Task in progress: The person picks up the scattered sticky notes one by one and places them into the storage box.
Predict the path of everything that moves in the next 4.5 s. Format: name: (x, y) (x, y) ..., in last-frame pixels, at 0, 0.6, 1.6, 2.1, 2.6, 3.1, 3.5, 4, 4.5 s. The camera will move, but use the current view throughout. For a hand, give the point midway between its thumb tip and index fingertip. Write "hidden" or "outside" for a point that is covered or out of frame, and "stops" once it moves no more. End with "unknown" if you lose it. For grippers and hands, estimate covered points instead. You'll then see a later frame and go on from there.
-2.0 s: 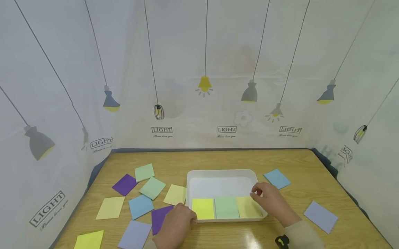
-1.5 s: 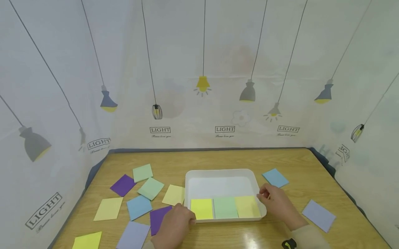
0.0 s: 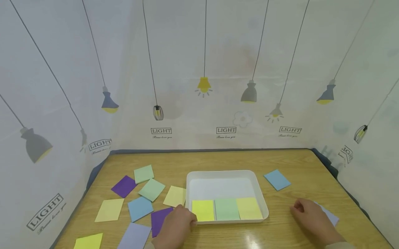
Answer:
lavender sticky note pad: (328, 215) (328, 215) (320, 214) (320, 215) (321, 217) (321, 217) (320, 217) (316, 214) (304, 206)
right hand: (287, 205) (301, 204) (309, 205) (309, 205) (309, 204) (309, 204) (312, 198) (309, 194) (300, 188)

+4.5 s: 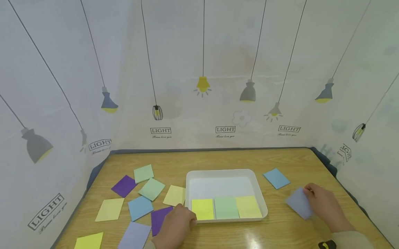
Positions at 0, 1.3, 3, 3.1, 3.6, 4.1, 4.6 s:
lavender sticky note pad: (300, 203) (270, 183) (243, 184) (243, 184) (243, 186) stops
right hand: (299, 187) (273, 166) (245, 169) (245, 170) (242, 177) (242, 181) (242, 183)

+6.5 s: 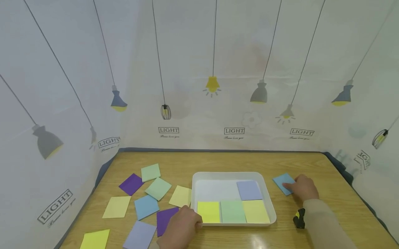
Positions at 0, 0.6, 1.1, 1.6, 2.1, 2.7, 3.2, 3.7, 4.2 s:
light blue sticky note pad: (286, 184) (287, 184) (286, 182) (276, 173) (258, 174) (239, 180) (230, 185) (228, 190) (228, 190)
right hand: (286, 181) (290, 180) (290, 174) (278, 166) (263, 165) (244, 171) (236, 178) (233, 184) (233, 182)

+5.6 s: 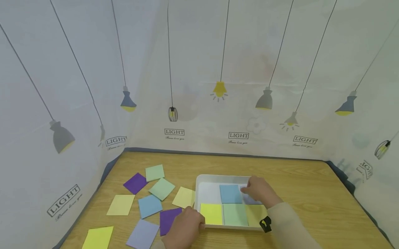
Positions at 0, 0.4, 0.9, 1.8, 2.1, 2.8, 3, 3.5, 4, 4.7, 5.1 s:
pale yellow sticky note pad: (184, 198) (184, 198) (184, 198) (184, 198) (184, 198) (184, 198) (185, 200) (185, 199) (185, 199) (183, 196) (182, 190)
left hand: (204, 222) (204, 222) (204, 223) (206, 216) (197, 196) (194, 189) (194, 190) (193, 192) (192, 191) (188, 182) (188, 177)
right hand: (243, 188) (252, 199) (261, 217) (263, 224) stops

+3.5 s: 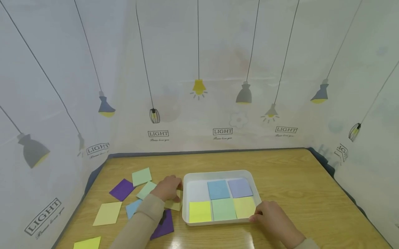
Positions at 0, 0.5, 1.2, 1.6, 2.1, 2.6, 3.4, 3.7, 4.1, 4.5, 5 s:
pale yellow sticky note pad: (173, 200) (173, 200) (170, 197) (169, 191) (174, 189) (185, 188) (201, 189) (206, 190) (212, 190) (220, 192) (228, 195)
left hand: (182, 192) (180, 191) (176, 182) (174, 177) (180, 174) (190, 173) (204, 176) (208, 177) (214, 177) (221, 178) (228, 181)

